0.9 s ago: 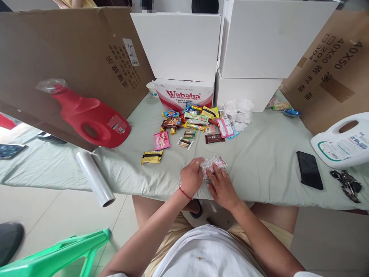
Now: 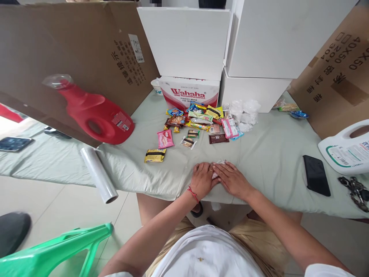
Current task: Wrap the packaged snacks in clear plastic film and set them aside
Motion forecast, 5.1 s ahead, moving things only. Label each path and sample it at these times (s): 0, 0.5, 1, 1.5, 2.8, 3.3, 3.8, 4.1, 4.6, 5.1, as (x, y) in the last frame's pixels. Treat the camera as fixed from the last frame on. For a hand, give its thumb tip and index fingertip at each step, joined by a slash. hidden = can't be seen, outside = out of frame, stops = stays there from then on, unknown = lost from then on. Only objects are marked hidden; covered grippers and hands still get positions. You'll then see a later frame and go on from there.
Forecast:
film-wrapped pink and green snack bundle: (217, 169) (217, 173) (228, 175) (228, 181) (225, 183) (258, 183) (291, 118) stops
clear plastic film sheet: (245, 127) (245, 127) (245, 127) (245, 127) (245, 127) (245, 127) (245, 127) (245, 127) (229, 127) (237, 133)
left hand: (220, 177)/(214, 168) (219, 177)/(215, 170) (223, 185)/(231, 168) (223, 186)/(224, 180) (223, 172)/(222, 165) (219, 175)/(215, 165) (179, 175)/(175, 175) (176, 175)/(175, 183) (177, 177)/(180, 180) (156, 127)/(155, 125)
right hand: (220, 178)/(211, 169) (220, 176)/(215, 164) (222, 180)/(223, 174) (234, 181)/(230, 179) (227, 191)/(223, 186) (264, 186)/(262, 186) (298, 116)/(291, 120) (266, 126)/(266, 125) (223, 133)/(229, 127) (247, 133)/(247, 134)

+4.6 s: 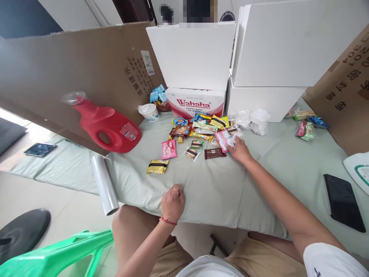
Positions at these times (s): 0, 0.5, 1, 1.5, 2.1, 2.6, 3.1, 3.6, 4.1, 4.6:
white paper cup: (149, 112) (149, 112) (149, 109) (189, 151) (209, 172) (209, 172) (233, 177) (315, 143) (295, 124) (302, 107)
clear plastic film sheet: (234, 138) (243, 144) stops
crumpled wad of plastic film: (148, 109) (148, 109) (147, 106) (192, 156) (207, 170) (248, 128) stops
left hand: (178, 191)/(180, 195) (159, 138)/(158, 137) (151, 112)/(150, 112) (185, 176)/(197, 169) (197, 190)/(199, 179) (183, 186)/(182, 188) (186, 192)/(185, 190) (192, 188)/(196, 189) (194, 187)/(197, 188) (189, 188)/(191, 185)
right hand: (228, 144)/(235, 137) (254, 146)/(255, 146) (249, 145)/(248, 143) (230, 159)/(225, 156) (211, 175)/(206, 165) (254, 136)/(263, 125) (245, 196)/(235, 196) (310, 149)/(313, 150) (296, 129)/(299, 129) (313, 107)/(318, 104)

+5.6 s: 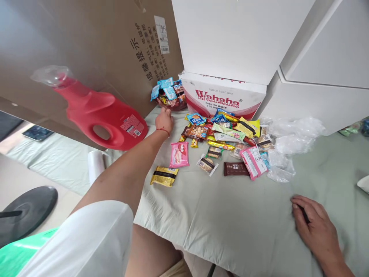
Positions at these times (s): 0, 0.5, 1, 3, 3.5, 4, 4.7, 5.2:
white paper cup: (364, 185) (364, 185) (364, 185) hidden hidden hidden outside outside
pink translucent bowl: (174, 102) (173, 102) (167, 122) hidden hidden outside outside outside
bunch of assorted snack packets: (170, 93) (171, 92) (166, 112) (248, 148) stops
left hand: (171, 116)/(171, 114) (174, 112)/(172, 101) (174, 130)/(178, 129) unknown

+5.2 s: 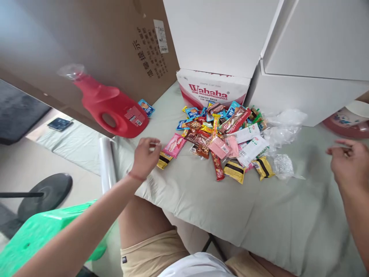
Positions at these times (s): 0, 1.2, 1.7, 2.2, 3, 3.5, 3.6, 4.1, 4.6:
clear plastic film sheet: (284, 166) (284, 166) (284, 166) (284, 166) (254, 216) (235, 212) (245, 216) (230, 209) (227, 206)
blue biscuit packet: (146, 108) (168, 127) (166, 131) (224, 139) stops
left hand: (161, 144)/(160, 143) (171, 132)/(168, 128) (168, 124)/(164, 120) (211, 133)/(207, 125) (253, 204)/(243, 214) (229, 198)/(228, 207) (237, 206)/(234, 215) (221, 194)/(220, 203) (218, 192)/(219, 199)
right hand: (333, 145)/(334, 141) (278, 183)/(274, 179) (281, 183)/(274, 180) (320, 189)/(314, 183) (273, 221)/(264, 211) (273, 215)/(263, 208) (261, 215)/(254, 209) (260, 211)/(252, 206) (261, 219)/(252, 218)

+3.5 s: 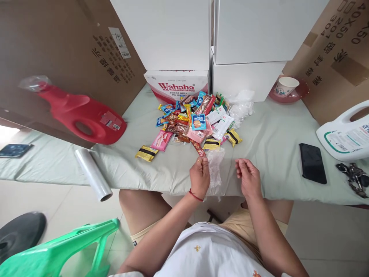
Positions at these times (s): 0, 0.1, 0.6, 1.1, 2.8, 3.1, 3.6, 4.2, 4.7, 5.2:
clear plastic film sheet: (215, 169) (223, 169) (211, 168) (209, 167) (222, 172) (212, 165) (220, 169) (222, 174) (243, 186) (244, 188)
left hand: (207, 159)/(209, 167) (214, 162)/(214, 170) (201, 158)/(203, 166) (199, 158)/(202, 165) (203, 159)/(205, 165) (185, 152)/(189, 158) (188, 151)/(189, 157) (198, 166)/(201, 162) (217, 202)/(225, 195) (218, 201)/(222, 189)
right hand: (238, 160)/(234, 161) (230, 161)/(228, 163) (231, 161)/(227, 163) (230, 164)/(228, 170) (218, 165)/(219, 164) (237, 160)/(238, 161) (253, 162)/(253, 163) (251, 160)/(245, 165) (241, 165)/(236, 174) (235, 177)/(240, 177)

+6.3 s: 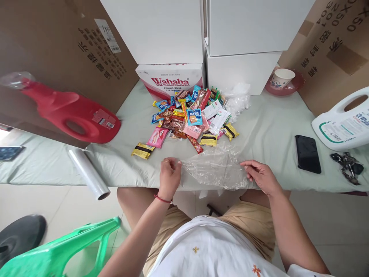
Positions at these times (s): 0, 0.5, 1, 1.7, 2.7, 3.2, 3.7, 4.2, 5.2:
clear plastic film sheet: (216, 169) (229, 171) (225, 175) (219, 166) (217, 171) (210, 173) stops
yellow snack packet with black stripe: (209, 139) (209, 139) (209, 139) (209, 139) (209, 139) (206, 140) (212, 141) (217, 130) (213, 167)
left hand: (179, 161)/(176, 161) (215, 163)/(215, 163) (196, 151)/(198, 154) (188, 154)/(187, 155) (193, 158)/(197, 159) (195, 173)/(196, 159) stops
right hand: (245, 166)/(241, 165) (249, 172)/(244, 170) (263, 180)/(257, 179) (235, 138)/(239, 144) (191, 212)/(192, 214) (205, 146)/(209, 138) (214, 134)/(219, 135) (215, 129)/(219, 126) unknown

